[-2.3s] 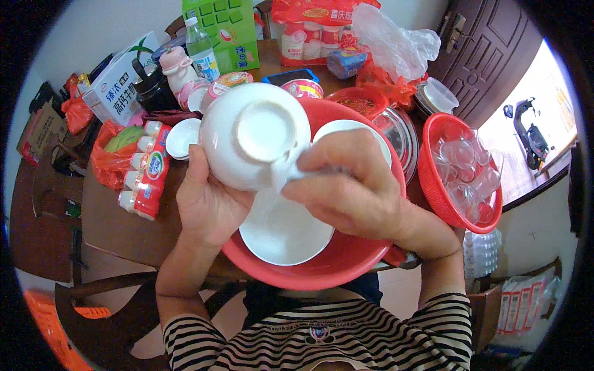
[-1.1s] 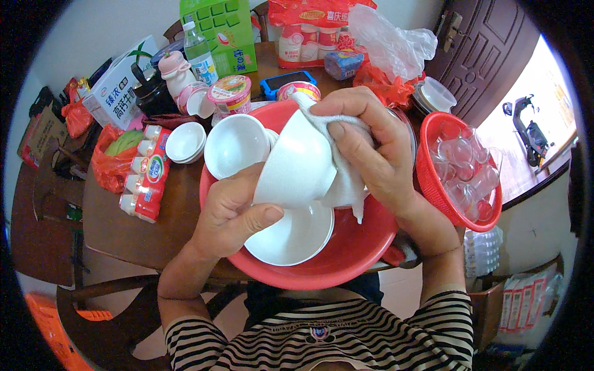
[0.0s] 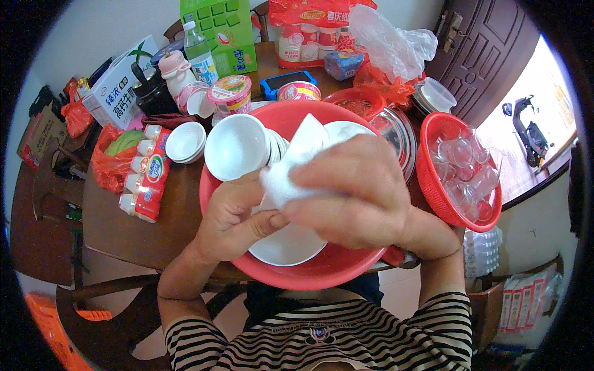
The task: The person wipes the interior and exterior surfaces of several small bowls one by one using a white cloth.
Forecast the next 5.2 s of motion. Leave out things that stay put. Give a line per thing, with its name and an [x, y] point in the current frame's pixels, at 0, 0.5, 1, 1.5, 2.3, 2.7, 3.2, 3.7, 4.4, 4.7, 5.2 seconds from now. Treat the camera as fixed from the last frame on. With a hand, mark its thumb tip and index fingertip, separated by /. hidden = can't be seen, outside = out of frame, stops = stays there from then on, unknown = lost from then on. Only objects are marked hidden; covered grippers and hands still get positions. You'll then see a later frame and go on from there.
plain white small bowl: [299, 153] [286, 163] [298, 160] [286, 183] [288, 167] [287, 172] [301, 176] [288, 153] [295, 152] [298, 190] [287, 148]
white cloth: [290, 178] [300, 166] [339, 172] [314, 158] [340, 172] [305, 157] [348, 171] [293, 178] [292, 174] [324, 158] [283, 176]
left hand: [281, 221]/[295, 194] [279, 215]/[292, 184] [279, 230]/[289, 186] [286, 234]/[296, 196] [283, 223]/[293, 186] [290, 223]/[296, 192] [290, 237]/[300, 202] [286, 224]/[291, 184] [289, 226]/[294, 196] [293, 232]/[302, 201] [279, 217]/[283, 165]
right hand: [318, 212]/[306, 196] [322, 195]/[305, 180] [328, 166]/[308, 118] [318, 199]/[306, 170] [329, 172]/[326, 152] [323, 187]/[314, 178] [336, 133]/[321, 112] [309, 210]/[302, 208] [311, 209]/[302, 196] [328, 179]/[315, 161] [307, 216]/[290, 204]

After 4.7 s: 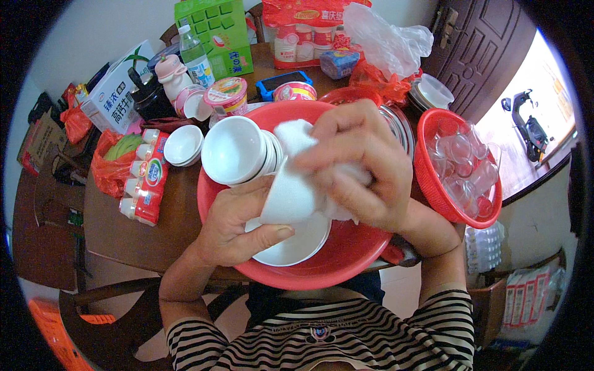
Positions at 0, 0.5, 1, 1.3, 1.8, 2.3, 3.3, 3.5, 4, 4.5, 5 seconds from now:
plain white small bowl: [292, 190] [280, 149] [282, 191] [277, 188] [284, 190] [285, 181] [277, 169] [280, 187] [278, 183] [266, 163] [272, 160]
white cloth: [316, 158] [276, 177] [322, 172] [298, 182] [318, 163] [331, 172] [290, 167] [293, 168] [303, 150] [315, 162] [283, 173]
left hand: [289, 232]/[297, 202] [274, 218]/[277, 166] [278, 240]/[289, 183] [260, 226]/[281, 182] [280, 228]/[295, 186] [276, 223]/[287, 182] [273, 214]/[283, 173] [281, 226]/[293, 191] [275, 220]/[287, 179] [254, 219]/[260, 158] [270, 226]/[277, 176]
right hand: [321, 179]/[307, 161] [301, 216]/[283, 205] [323, 169]/[307, 149] [308, 228]/[293, 221] [323, 181]/[316, 158] [323, 166]/[318, 146] [305, 198]/[301, 187] [308, 202]/[302, 187] [316, 179]/[304, 148] [324, 150]/[287, 100] [300, 195]/[267, 175]

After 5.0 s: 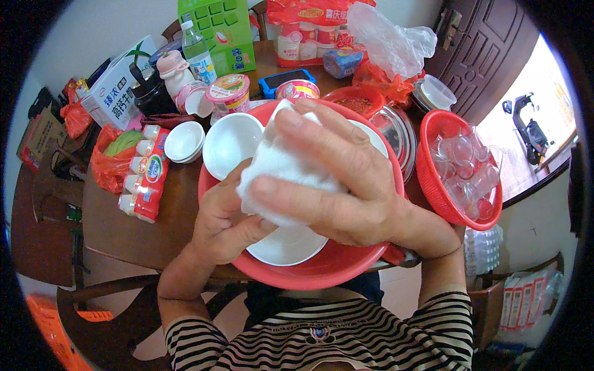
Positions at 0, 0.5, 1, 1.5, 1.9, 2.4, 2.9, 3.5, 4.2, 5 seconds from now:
plain white small bowl: [276, 158] [271, 172] [282, 165] [283, 176] [197, 139] [183, 131] [184, 136] [179, 138] stops
white small bowl with blue pattern: [232, 146] [232, 146] [232, 146] [232, 146] [232, 146] [232, 146] [232, 146] [232, 146] [233, 148] [289, 169]
white cloth: [288, 172] [295, 153] [331, 166] [334, 171] [316, 171] [322, 168] [318, 186] [318, 182] [317, 183] [348, 198]
left hand: [273, 225]/[281, 174] [276, 219]/[278, 159] [272, 223]/[283, 174] [268, 230]/[289, 188] [194, 188]/[204, 148] [196, 136]/[193, 125] [196, 142]/[195, 134] [211, 122]/[214, 115] [224, 132]/[217, 122] [274, 224]/[248, 124]
right hand: [304, 194]/[273, 173] [311, 188]/[274, 149] [335, 140]/[291, 98] [332, 153]/[289, 109] [330, 127]/[300, 108] [349, 120]/[321, 92] [313, 164]/[296, 139] [302, 166]/[289, 144] [305, 167]/[291, 147] [329, 155]/[302, 123]

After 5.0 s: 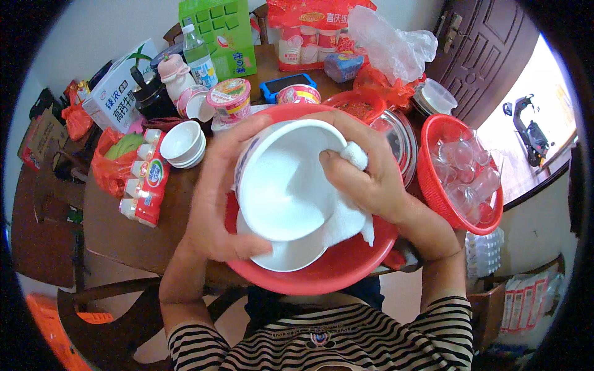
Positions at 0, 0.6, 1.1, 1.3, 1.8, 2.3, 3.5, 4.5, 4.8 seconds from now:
white small bowl with blue pattern: [290, 180] [285, 198] [265, 173] [270, 174] [269, 181] [268, 177] [269, 167] [286, 209] [276, 190]
white cloth: [349, 204] [344, 161] [288, 166] [287, 176] [286, 193] [288, 181] [281, 211] [310, 182] [297, 230]
left hand: [274, 230]/[248, 130] [259, 221]/[270, 150] [233, 188]/[260, 132] [257, 201]/[256, 124] [239, 213]/[255, 131] [241, 243]/[245, 129] [223, 197]/[256, 146] [225, 237]/[274, 156] [227, 220]/[266, 151]
right hand: [330, 161]/[303, 129] [332, 179]/[350, 122] [318, 186]/[292, 156] [318, 176]/[294, 157] [296, 238]/[267, 214] [302, 230]/[273, 222] [306, 213]/[273, 189] [319, 201]/[297, 198] [320, 243]/[282, 215]

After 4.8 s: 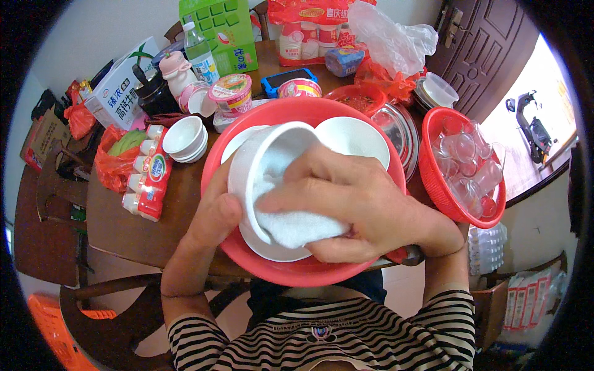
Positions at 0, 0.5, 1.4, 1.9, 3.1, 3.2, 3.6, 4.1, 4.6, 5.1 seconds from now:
white small bowl with blue pattern: [276, 179] [280, 173] [272, 171] [307, 196] [282, 144] [282, 144] [272, 165] [265, 164] [276, 147] [296, 176]
white cloth: [297, 218] [307, 211] [309, 212] [342, 152] [266, 175] [268, 175] [333, 151] [275, 161] [345, 146] [334, 131]
left hand: [226, 208]/[267, 143] [261, 225]/[267, 134] [233, 199]/[270, 124] [286, 233]/[288, 190] [268, 210]/[261, 154] [273, 210]/[266, 155] [267, 229]/[261, 161] [288, 221]/[283, 164] [283, 210]/[278, 153] [290, 233]/[298, 192]
right hand: [320, 232]/[282, 203] [305, 228]/[294, 197] [305, 238]/[282, 208] [337, 184]/[307, 140] [307, 198]/[293, 188] [307, 202]/[293, 189] [332, 128]/[311, 107] [295, 203]/[285, 194] [352, 164]/[347, 132] [338, 150]/[332, 114]

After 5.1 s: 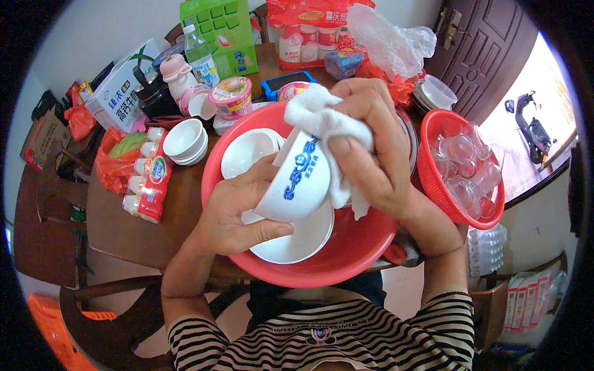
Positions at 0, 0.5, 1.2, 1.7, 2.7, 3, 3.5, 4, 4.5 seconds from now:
white small bowl with blue pattern: [295, 178] [275, 181] [272, 182] [294, 176] [286, 166] [271, 172] [278, 159] [270, 156] [270, 152]
white cloth: [332, 134] [278, 166] [280, 176] [329, 139] [322, 139] [289, 165] [319, 137] [274, 152] [308, 147]
left hand: [289, 234]/[297, 194] [283, 224]/[286, 180] [287, 227]/[286, 171] [291, 236]/[295, 196] [285, 224]/[286, 179] [273, 233]/[272, 157] [270, 219]/[277, 168] [261, 202]/[269, 161] [267, 202]/[275, 159]
right hand: [336, 153]/[330, 117] [302, 207]/[291, 185] [289, 213]/[267, 198] [335, 126]/[296, 107] [335, 142]/[296, 99] [297, 200]/[270, 186] [328, 127]/[289, 104] [299, 188]/[259, 178] [310, 155]/[290, 98]

